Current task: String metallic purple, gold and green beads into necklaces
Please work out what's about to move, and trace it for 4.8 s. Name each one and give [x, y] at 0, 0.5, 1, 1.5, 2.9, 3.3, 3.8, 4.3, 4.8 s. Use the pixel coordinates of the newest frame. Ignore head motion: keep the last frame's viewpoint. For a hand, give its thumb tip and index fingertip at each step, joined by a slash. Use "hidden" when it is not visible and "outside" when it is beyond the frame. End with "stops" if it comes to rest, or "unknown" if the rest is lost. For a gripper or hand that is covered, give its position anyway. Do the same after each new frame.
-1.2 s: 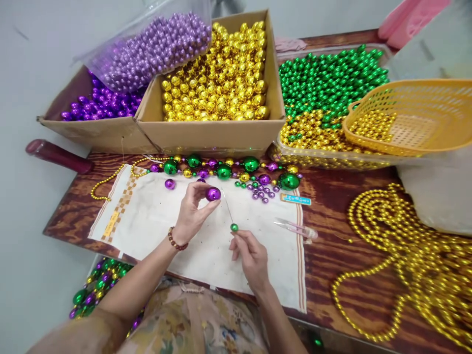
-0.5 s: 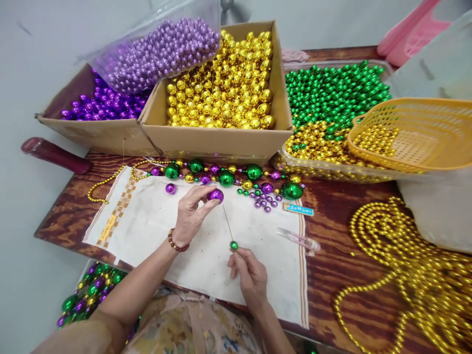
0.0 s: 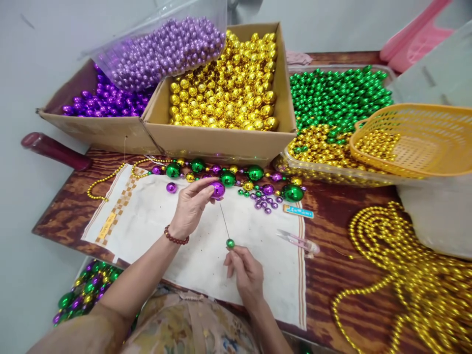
large purple bead: [218, 190] [220, 191] [228, 200] [227, 200] [214, 189] [220, 195] [204, 187] [206, 191] [206, 191]
small green bead: [230, 243] [231, 241] [232, 235] [233, 239] [225, 229] [224, 228] [223, 229] [232, 233] [232, 233]
long needle with thread: [225, 222] [226, 220] [230, 221] [230, 224] [221, 215] [222, 219] [215, 212] [224, 213] [225, 214]
left hand: [215, 187]/[217, 179] [217, 189]/[220, 181] [224, 202]/[224, 188] [224, 203]/[225, 188] [220, 192]/[211, 179] [224, 200]/[219, 185] [203, 188]/[201, 175] [197, 191]/[195, 180] [182, 193]/[176, 182]
right hand: [232, 252]/[226, 251] [233, 248]/[227, 249] [233, 242]/[226, 241] [235, 246]/[227, 245] [225, 236]/[218, 237] [225, 235]/[218, 236] [228, 238]/[221, 238] [235, 241]/[229, 242] [234, 241]/[228, 240]

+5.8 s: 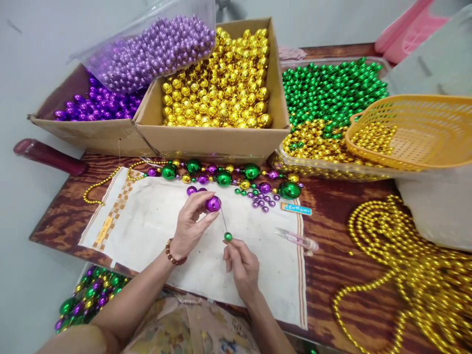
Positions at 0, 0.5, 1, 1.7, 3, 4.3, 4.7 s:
large purple bead: [213, 204] [208, 202] [201, 195] [206, 199] [282, 235] [289, 245] [293, 244]
small green bead: [228, 237] [232, 244] [225, 244] [226, 239] [270, 246] [269, 253] [270, 254]
long needle with thread: [224, 220] [227, 222] [218, 224] [222, 224] [273, 217] [261, 221] [262, 222]
left hand: [216, 213]/[215, 194] [211, 208]/[209, 193] [207, 197]/[204, 186] [215, 206]/[212, 191] [241, 197]/[242, 193] [316, 148]/[321, 151] [306, 148]/[306, 153]
right hand: [230, 245]/[222, 243] [234, 252]/[226, 251] [228, 253]/[221, 253] [227, 247]/[220, 246] [269, 254]/[263, 253] [272, 260]/[263, 262] [274, 262]/[264, 263]

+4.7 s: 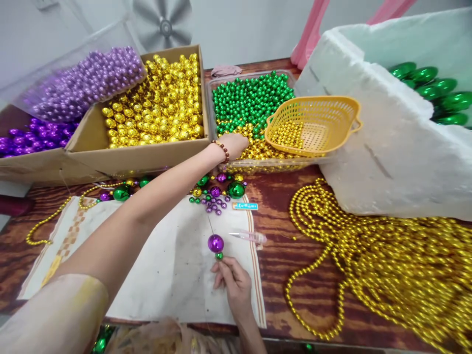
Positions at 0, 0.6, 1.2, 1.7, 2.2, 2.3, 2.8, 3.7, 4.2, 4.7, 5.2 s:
large purple bead: [215, 243] [216, 244] [220, 240] [214, 240] [170, 250] [168, 251] [169, 250] [165, 262] [165, 257] [170, 257] [171, 263]
small green bead: [219, 256] [220, 257] [222, 253] [215, 253] [175, 265] [173, 266] [174, 264] [154, 271] [154, 269] [160, 269] [160, 276]
long needle with thread: [211, 225] [212, 225] [217, 225] [212, 224] [163, 233] [161, 236] [163, 236] [199, 230] hidden hidden hidden
small green bead: hidden hidden hidden [183, 214] [145, 218] [148, 218] [153, 221] [182, 249] [181, 245] [185, 243] [188, 243]
left hand: [236, 151]/[240, 155] [238, 137]/[243, 138] [238, 142]/[244, 142] [176, 211]/[183, 208] [136, 218]/[142, 214] [137, 218]/[144, 214] [142, 219]/[149, 215] [183, 246]/[188, 254] [177, 237]/[185, 245] [182, 236]/[186, 243] [186, 244]/[185, 247]
right hand: [222, 263]/[216, 267] [223, 263]/[216, 266] [223, 263]/[219, 262] [212, 263]/[213, 262] [177, 274]/[175, 278] [175, 277]/[172, 280] [176, 273]/[174, 278] [197, 225]/[198, 230] [179, 233]/[186, 232] [185, 229]/[186, 232] [188, 231]/[189, 234]

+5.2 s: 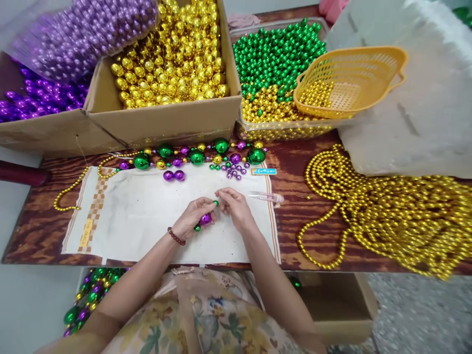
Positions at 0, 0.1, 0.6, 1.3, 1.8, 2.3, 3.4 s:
large purple bead: [206, 218] [204, 219] [191, 233] [217, 221] [235, 213] [231, 213] [223, 216]
small green bead: [197, 228] [196, 227] [183, 242] [221, 228] [227, 227] [227, 227] [220, 226]
long needle with thread: hidden hidden hidden hidden [252, 186] [246, 190] [219, 192]
small green bead: [216, 204] [216, 201] [231, 181] [225, 181] stops
left hand: [220, 201]/[215, 206] [218, 202]/[212, 210] [206, 217]/[201, 223] [235, 205]/[232, 207] [284, 107]/[286, 113] [286, 109]/[289, 108] [209, 164]/[210, 158]
right hand: [218, 192]/[217, 195] [215, 193]/[214, 198] [225, 182]/[228, 177] [232, 193]/[229, 200] [245, 199]/[237, 197] [245, 204]/[237, 204] [226, 208]/[220, 206]

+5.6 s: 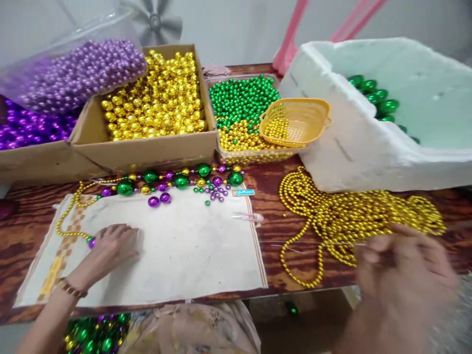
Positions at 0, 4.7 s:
left hand: [137, 245]/[138, 231] [279, 106]/[279, 111]
right hand: [392, 224]/[395, 227] [390, 91]/[391, 88]

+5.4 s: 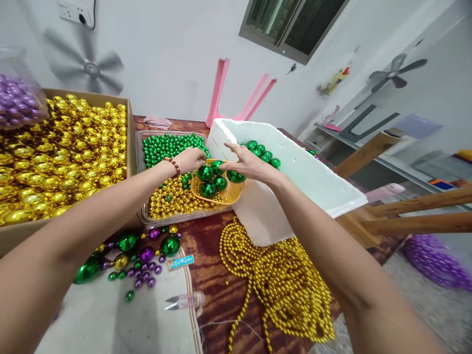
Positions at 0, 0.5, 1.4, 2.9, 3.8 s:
long needle with thread: hidden outside [136, 349] outside outside
jumbo green bead: [235, 174] [182, 273] outside outside hidden
left hand: [204, 162]/[206, 165] [174, 262]/[189, 263] outside outside unknown
right hand: [218, 168]/[221, 146] [184, 249]/[173, 238] outside outside outside

